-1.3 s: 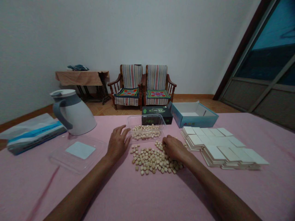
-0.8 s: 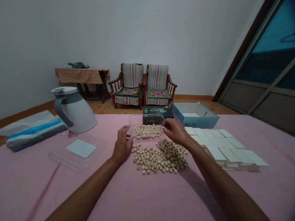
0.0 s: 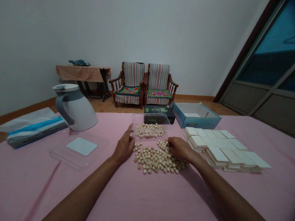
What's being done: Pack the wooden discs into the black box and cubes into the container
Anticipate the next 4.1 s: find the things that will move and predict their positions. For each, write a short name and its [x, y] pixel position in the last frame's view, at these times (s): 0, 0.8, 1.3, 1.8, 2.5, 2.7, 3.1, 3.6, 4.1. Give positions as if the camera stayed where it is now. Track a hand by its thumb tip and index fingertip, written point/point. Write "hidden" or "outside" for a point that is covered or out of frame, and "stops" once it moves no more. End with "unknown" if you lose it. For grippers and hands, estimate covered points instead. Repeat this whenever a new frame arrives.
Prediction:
small wooden cube: hidden [161, 146] [161, 132] hidden hidden hidden hidden hidden hidden
small wooden cube: hidden hidden hidden hidden hidden [155, 142] [160, 125] hidden hidden
right hand: [173, 147]/[170, 148] [165, 151]/[162, 151] [162, 133]/[161, 134] [165, 150]/[160, 150] [159, 144]/[156, 146] [159, 145]/[156, 144] [163, 127]/[160, 126] [162, 144]/[159, 144] [166, 143]/[162, 141]

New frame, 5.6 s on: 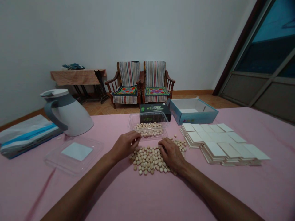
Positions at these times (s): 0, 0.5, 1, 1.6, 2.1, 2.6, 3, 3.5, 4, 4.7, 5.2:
small wooden cube: hidden [136, 145] [140, 140] hidden hidden hidden hidden hidden hidden hidden hidden
small wooden cube: hidden hidden hidden [136, 150] [137, 127] hidden hidden hidden hidden hidden hidden
small wooden cube: hidden hidden hidden hidden hidden hidden [132, 158] [136, 127] hidden hidden hidden
left hand: [138, 140]/[140, 141] [136, 145]/[138, 148] [136, 143]/[142, 144] [133, 152]/[138, 153] [136, 129]/[139, 127] [129, 156]/[134, 154] [129, 159]/[133, 159] [135, 129]/[137, 126] [138, 153]/[143, 151] [140, 138]/[142, 138] [143, 149]/[145, 151]
right hand: [162, 147]/[158, 147] [162, 148]/[158, 148] [162, 148]/[159, 148] [161, 148]/[158, 148] [161, 148]/[158, 148] [163, 146]/[160, 146] [170, 142]/[170, 142] [171, 144]/[170, 143] stops

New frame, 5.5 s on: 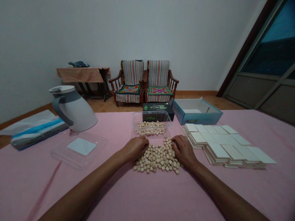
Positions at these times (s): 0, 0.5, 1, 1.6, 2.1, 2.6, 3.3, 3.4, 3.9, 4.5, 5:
small wooden cube: [147, 146] [145, 131] hidden hidden hidden hidden hidden hidden hidden hidden hidden
small wooden cube: hidden hidden hidden hidden [138, 154] [139, 128] hidden hidden hidden hidden hidden
small wooden cube: hidden hidden hidden hidden hidden hidden hidden [144, 149] [144, 135] hidden hidden
left hand: [146, 147]/[147, 149] [144, 133]/[147, 131] [138, 151]/[141, 153] [142, 136]/[145, 136] [134, 156]/[139, 155] [138, 130]/[140, 129] [140, 153]/[142, 155] [140, 151]/[142, 153] [141, 138]/[145, 137] [139, 142]/[144, 143] [139, 145]/[144, 145]

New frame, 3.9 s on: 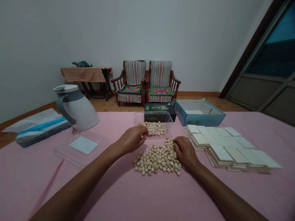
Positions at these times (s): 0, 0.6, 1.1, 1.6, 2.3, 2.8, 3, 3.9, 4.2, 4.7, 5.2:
small wooden cube: hidden hidden hidden hidden hidden [144, 142] [145, 123] hidden hidden hidden hidden
small wooden cube: hidden hidden hidden hidden hidden hidden hidden [148, 139] [148, 125] hidden hidden
left hand: [143, 138]/[147, 137] [141, 142]/[146, 143] [141, 145]/[145, 145] [138, 158]/[142, 157] [139, 154]/[143, 153] [141, 144]/[143, 145] [143, 126]/[146, 123] [145, 141]/[148, 140] [147, 126]/[150, 125] [151, 148]/[154, 149] [148, 147]/[148, 149]

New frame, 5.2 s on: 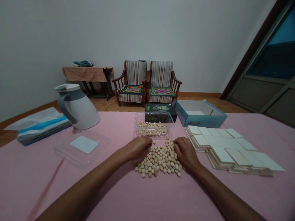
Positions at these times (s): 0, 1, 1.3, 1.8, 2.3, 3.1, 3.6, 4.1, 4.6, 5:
small wooden cube: hidden [155, 145] [152, 124] hidden hidden hidden hidden hidden hidden hidden
left hand: [148, 147]/[149, 149] [152, 146]/[155, 147] [150, 125]/[155, 124] [151, 151]/[153, 153] [151, 151]/[153, 153] [149, 154]/[151, 156] [147, 142]/[153, 142] [152, 146]/[156, 146] [155, 148]/[158, 149] [154, 144]/[158, 144]

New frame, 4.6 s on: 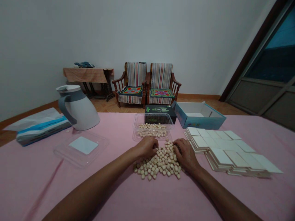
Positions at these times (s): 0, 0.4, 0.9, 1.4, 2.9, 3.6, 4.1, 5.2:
small wooden cube: hidden hidden hidden hidden hidden [160, 147] [157, 125] hidden
left hand: [155, 150]/[157, 151] [154, 146]/[157, 145] [151, 147]/[154, 148] [153, 155]/[155, 154] [152, 150]/[155, 149] [156, 149]/[160, 150] [156, 128]/[157, 126] [152, 121]/[156, 119]

